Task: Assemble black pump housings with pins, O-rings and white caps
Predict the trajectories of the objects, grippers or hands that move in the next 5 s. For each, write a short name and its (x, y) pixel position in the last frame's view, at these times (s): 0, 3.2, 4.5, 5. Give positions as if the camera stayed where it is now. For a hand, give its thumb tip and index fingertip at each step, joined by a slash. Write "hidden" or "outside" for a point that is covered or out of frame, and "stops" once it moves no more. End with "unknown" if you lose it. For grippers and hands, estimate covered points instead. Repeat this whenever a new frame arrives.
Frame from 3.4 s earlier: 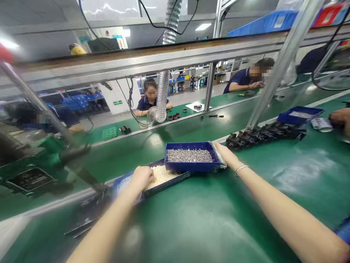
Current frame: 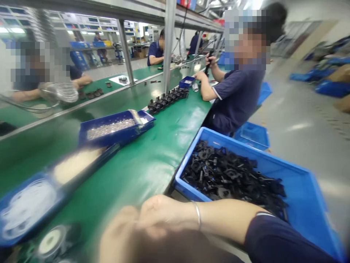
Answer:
black pump housing cover: hidden (116, 178) (120, 186) (125, 187)
small white pin with cap: hidden hidden (130, 198) (131, 182)
right hand: (123, 230)/(134, 228) (122, 190)/(120, 185) (120, 208)/(123, 209) (120, 193)/(122, 197)

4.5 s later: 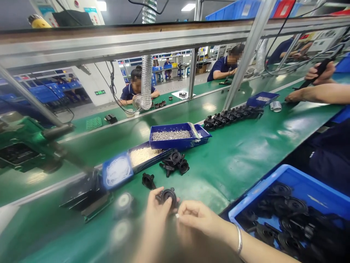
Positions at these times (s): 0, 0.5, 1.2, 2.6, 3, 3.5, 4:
black pump housing cover: (167, 197) (170, 200) (168, 200) (168, 221) (164, 203) (139, 208) (142, 215)
gray pump body with white rotor: (120, 232) (120, 232) (120, 232) (120, 232) (125, 226) (146, 225) (140, 229)
small white pin with cap: (177, 216) (179, 199) (174, 204) (175, 212) (160, 216) hidden hidden
left hand: (155, 198)/(149, 190) (158, 207)/(149, 191) (159, 204)/(151, 192) (163, 238)/(163, 221) (117, 254)/(99, 223) (142, 250)/(124, 209) (143, 247)/(124, 207)
right hand: (167, 218)/(167, 221) (168, 204)/(167, 209) (163, 207)/(164, 214) (165, 224)/(157, 219) (155, 206)/(156, 207) (123, 215)/(133, 211) (121, 234)/(125, 228)

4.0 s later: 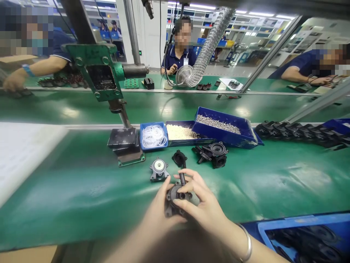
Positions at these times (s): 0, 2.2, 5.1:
black pump housing cover: (180, 194) (127, 128) (192, 204)
gray pump body with white rotor: (175, 205) (123, 135) (202, 211)
left hand: (171, 219)/(157, 178) (117, 139)/(110, 124) (184, 198)/(189, 195)

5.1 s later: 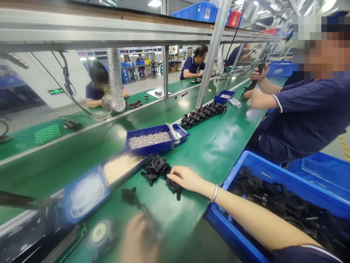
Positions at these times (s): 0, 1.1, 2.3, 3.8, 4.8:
black pump housing cover: (149, 231) (155, 208) stops
gray pump body with white rotor: (150, 240) hidden (156, 217) stops
left hand: (137, 233)/(140, 225) (129, 147)/(129, 142) (125, 215)/(135, 216) (121, 180)/(122, 170) (128, 143)/(128, 143)
right hand: (154, 177)/(158, 179) (139, 142)/(140, 138) (141, 150)/(139, 152) (149, 143)/(144, 140) (140, 129)/(141, 132)

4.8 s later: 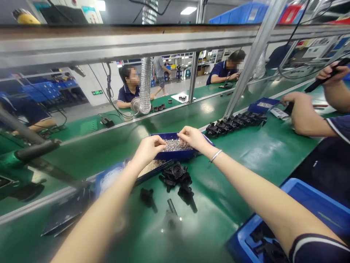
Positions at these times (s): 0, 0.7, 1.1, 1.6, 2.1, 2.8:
gray pump body with white rotor: (174, 232) (174, 232) (174, 232) (171, 236) (169, 237) (168, 238)
left hand: (151, 149)/(152, 149) (148, 207)/(153, 208) (150, 214)/(156, 217) (146, 227)/(153, 211) (160, 255)/(158, 216) (159, 259)/(156, 216)
right hand: (165, 137)/(165, 139) (173, 195)/(178, 199) (174, 212)/(179, 216) (168, 239)/(164, 242) (168, 251)/(160, 254) (179, 253)/(162, 244)

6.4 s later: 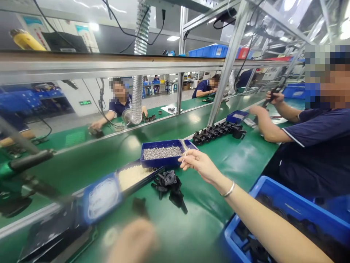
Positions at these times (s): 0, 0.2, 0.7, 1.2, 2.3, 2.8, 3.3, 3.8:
black pump housing cover: (140, 207) (140, 207) (140, 207) (140, 207) (143, 225) (141, 229) (141, 233) (143, 227)
small white pin with cap: (184, 156) (169, 195) (155, 235) (158, 237) (150, 217) (146, 226) (140, 238) (138, 235)
left hand: (135, 229)/(132, 232) (137, 230)/(139, 235) (132, 230)/(138, 241) (140, 234)/(139, 251) (127, 238)/(118, 215) (123, 244)/(116, 221) (125, 250)/(115, 227) (123, 250)/(119, 224)
right hand: (170, 158)/(170, 158) (155, 199)/(155, 197) (140, 246)/(144, 250) (148, 246)/(154, 256) (140, 227)/(139, 229) (135, 237)/(137, 243) (131, 252)/(131, 259) (129, 252)/outside

